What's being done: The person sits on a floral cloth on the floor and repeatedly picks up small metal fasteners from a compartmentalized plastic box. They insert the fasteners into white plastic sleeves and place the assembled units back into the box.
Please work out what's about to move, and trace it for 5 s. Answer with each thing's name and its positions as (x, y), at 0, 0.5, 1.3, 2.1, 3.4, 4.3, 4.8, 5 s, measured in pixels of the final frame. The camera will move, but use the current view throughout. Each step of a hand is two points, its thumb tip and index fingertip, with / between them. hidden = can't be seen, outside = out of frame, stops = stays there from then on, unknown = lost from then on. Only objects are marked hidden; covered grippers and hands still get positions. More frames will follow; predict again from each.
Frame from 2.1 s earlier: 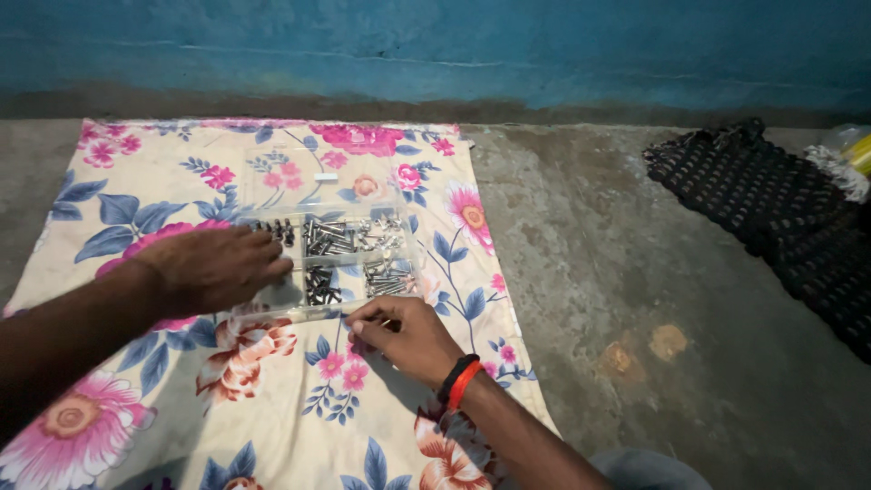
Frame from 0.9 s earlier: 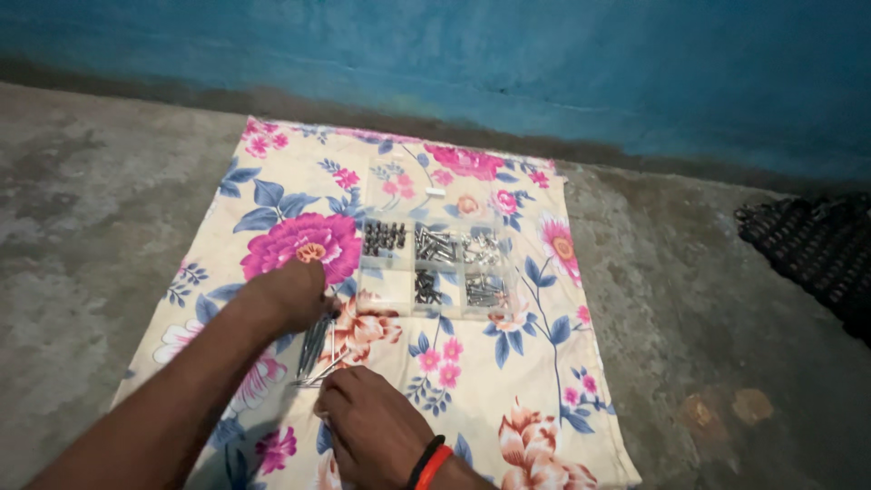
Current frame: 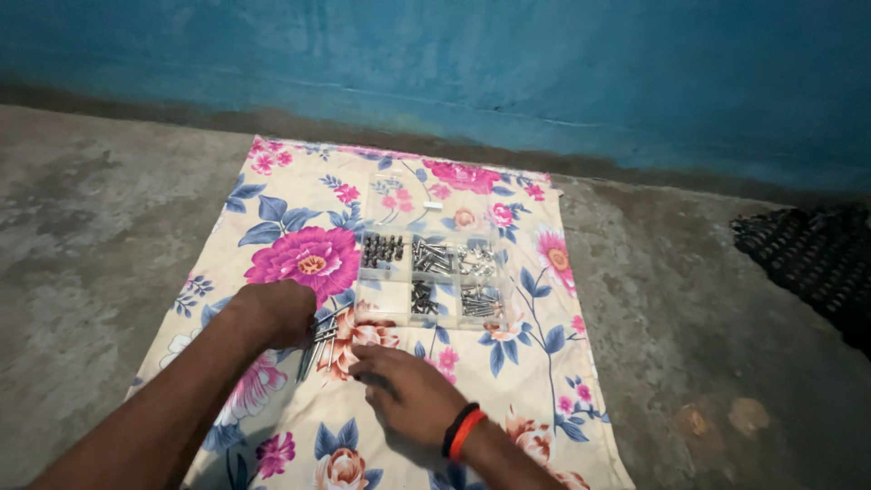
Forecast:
long silver nail: (388, 350) (424, 334) (418, 322) (416, 307) (418, 314) (432, 317) stops
left hand: (304, 338)/(296, 325) (299, 322)/(300, 316) (409, 329)/(404, 326) (392, 302)/(394, 297) (405, 299)/(406, 300) (425, 324)/(421, 316) (428, 323)/(430, 297) (427, 319)/(428, 295)
right hand: (368, 389)/(350, 357) (447, 342)/(433, 337) (451, 326)/(436, 313) (454, 323)/(448, 318) (442, 336)/(433, 334) (459, 321)/(455, 311) (451, 329)/(447, 323) (451, 328)/(451, 321)

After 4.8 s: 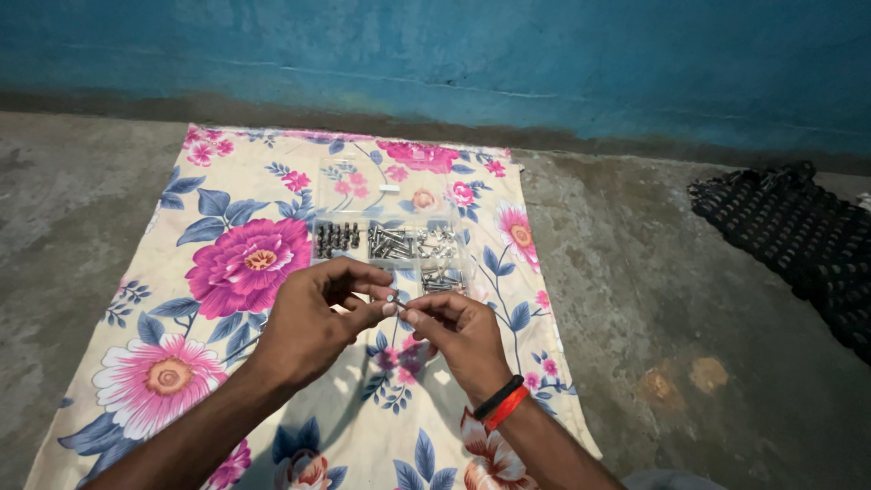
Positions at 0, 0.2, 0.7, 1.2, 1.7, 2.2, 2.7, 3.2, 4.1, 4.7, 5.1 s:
long silver nail: (397, 302) (400, 300) (405, 298) (404, 287) (408, 294) (407, 294) (407, 294) (383, 286) (379, 285) (389, 278) (396, 278)
left hand: (388, 310)/(389, 283) (387, 307)/(387, 281) (388, 300)/(386, 285) (399, 452)/(397, 448) (414, 488)/(415, 482) (409, 468)/(413, 462) (357, 296)/(357, 298) (361, 283)/(368, 291) (360, 285)/(356, 277) (361, 285)/(364, 271) (370, 270)/(380, 272)
right hand: (414, 315)/(410, 309) (414, 314)/(415, 307) (415, 314)/(415, 304) (423, 307)/(417, 303) (424, 309)/(419, 305) (425, 311)/(420, 308) (433, 295)/(421, 298) (404, 296)/(404, 291) (406, 300)/(399, 287) (426, 281)/(411, 275) (421, 284)/(410, 293)

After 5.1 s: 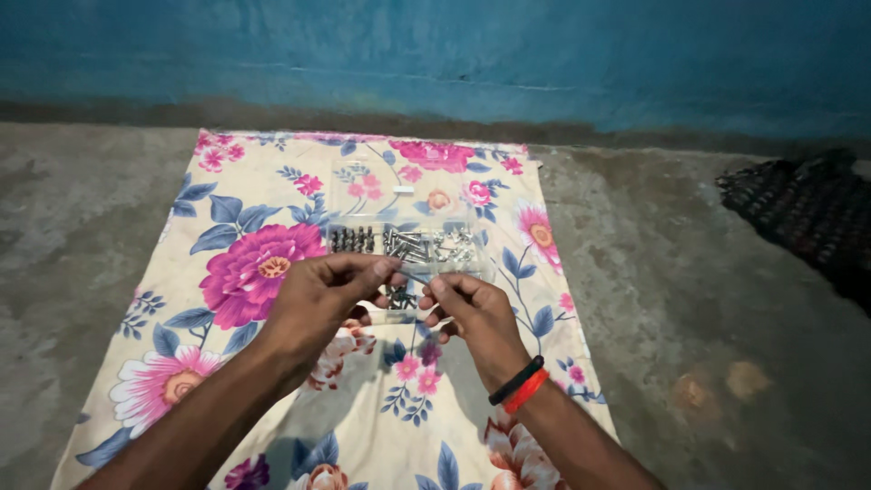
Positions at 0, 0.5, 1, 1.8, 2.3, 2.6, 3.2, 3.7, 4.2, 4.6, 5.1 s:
long silver nail: (412, 278) (413, 282) (404, 278) (408, 289) (391, 284) (346, 308) (354, 313) (358, 314) (350, 308) (345, 304) (338, 298)
left hand: (386, 270)/(396, 272) (387, 282)/(393, 283) (377, 275)/(385, 274) (383, 294)/(387, 292) (359, 293)/(361, 284) (316, 293)/(316, 281) (340, 311)/(319, 304) (344, 312)/(322, 305) (340, 310)/(341, 301) (324, 300)/(336, 292) (290, 331)/(284, 319)
right hand: (438, 284)/(427, 293) (448, 284)/(435, 288) (438, 290)/(429, 285) (435, 294)/(431, 284) (438, 289)/(431, 283) (439, 290)/(433, 287) (439, 293)/(433, 288) (436, 296)/(431, 293) (435, 299)/(430, 296) (435, 298)/(430, 293) (397, 357)/(393, 350)

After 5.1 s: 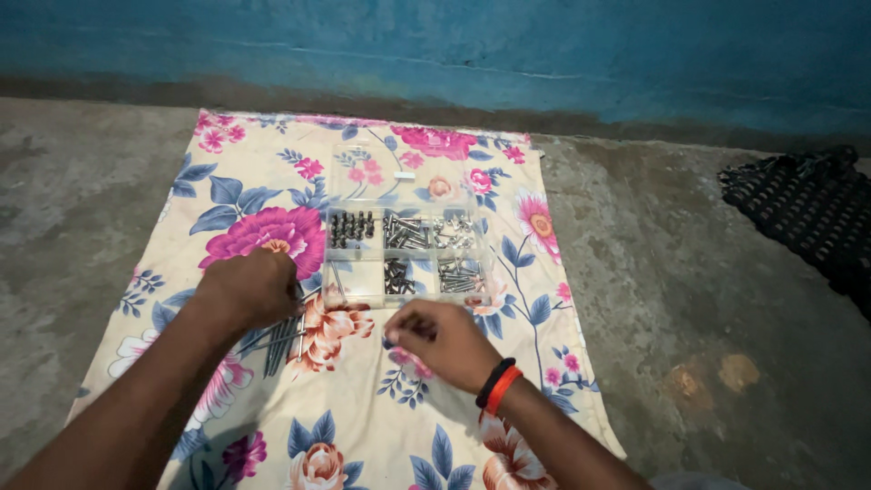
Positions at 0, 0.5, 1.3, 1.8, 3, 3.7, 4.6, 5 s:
left hand: (290, 310)/(285, 298) (294, 276)/(290, 272) (292, 331)/(291, 317) (304, 334)/(301, 321) (365, 263)/(371, 257) (377, 275)/(382, 272) (392, 275)/(399, 268) (393, 277)/(402, 267)
right hand: (396, 338)/(393, 331) (392, 330)/(385, 319) (421, 294)/(416, 285) (419, 296)/(414, 289) (421, 293)/(422, 288) (414, 298)/(412, 286) stops

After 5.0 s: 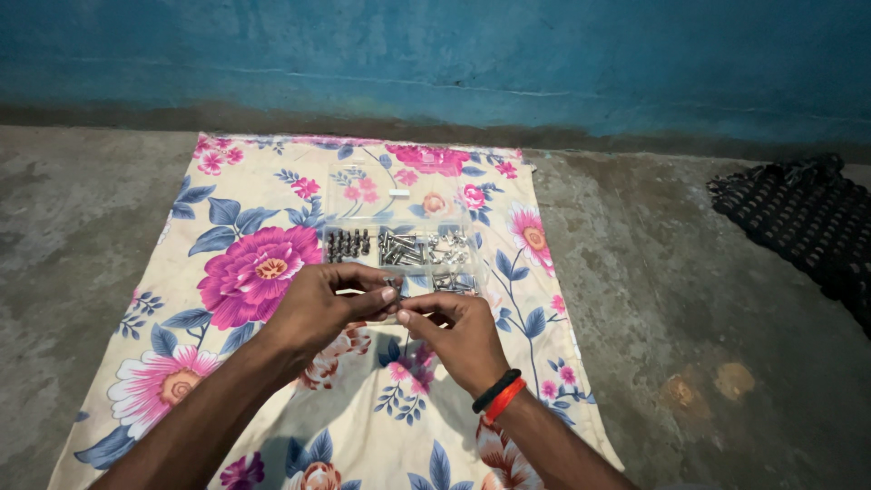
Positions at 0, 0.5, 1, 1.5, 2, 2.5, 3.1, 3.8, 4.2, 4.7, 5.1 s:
long silver nail: (399, 301) (400, 304) (402, 305) (403, 295) (404, 290) (409, 289) (414, 287) (415, 298) (412, 301) (415, 296) (412, 293)
long silver nail: (393, 294) (394, 294) (396, 294) (399, 291) (399, 289) (404, 292) (408, 288) (411, 298) stops
left hand: (386, 295)/(395, 284) (390, 295)/(393, 297) (389, 297)/(395, 297) (397, 297)/(399, 294) (400, 302)/(395, 295) (401, 304)/(403, 292) (403, 298)/(400, 293) (413, 299)/(405, 293) (410, 298)/(405, 298) (407, 303)/(410, 294) (396, 284)/(399, 280)
right hand: (403, 318)/(401, 308) (405, 319)/(400, 311) (405, 317)/(400, 311) (407, 315)/(404, 305) (417, 299)/(413, 287) (415, 299)/(411, 285) (420, 296)/(417, 287) (424, 292)/(420, 283) (426, 292)/(417, 281) (423, 301)/(417, 283) (424, 305)/(416, 278)

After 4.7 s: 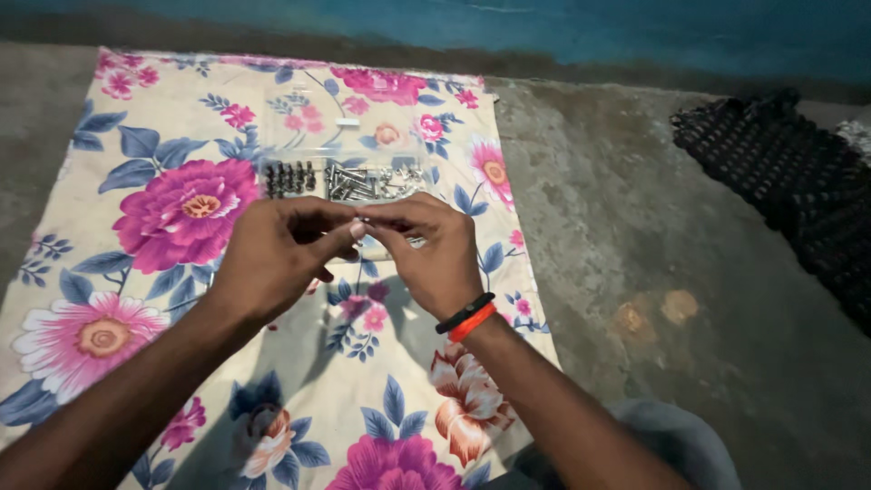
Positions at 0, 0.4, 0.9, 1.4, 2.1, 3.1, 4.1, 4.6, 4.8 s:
long silver nail: (365, 222) (361, 218) (356, 209) (346, 205) (283, 204) hidden (310, 232) hidden hidden
long silver nail: (361, 223) (358, 221) (354, 213) (346, 211) (282, 207) hidden (300, 256) hidden hidden
left hand: (356, 230)/(360, 221) (342, 208)/(347, 205) (336, 208)/(337, 198) (327, 216)/(325, 201) (244, 215)/(259, 196) (262, 260)/(272, 236) (268, 251)/(282, 231) (295, 272)/(319, 232) (290, 265)/(302, 247)
right hand: (373, 227)/(365, 207) (374, 231)/(364, 201) (378, 225)/(372, 208) (371, 210)/(366, 196) (371, 217)/(370, 165) (382, 216)/(378, 175) (381, 220)/(377, 182) (378, 222)/(372, 191) (378, 223)/(371, 195)

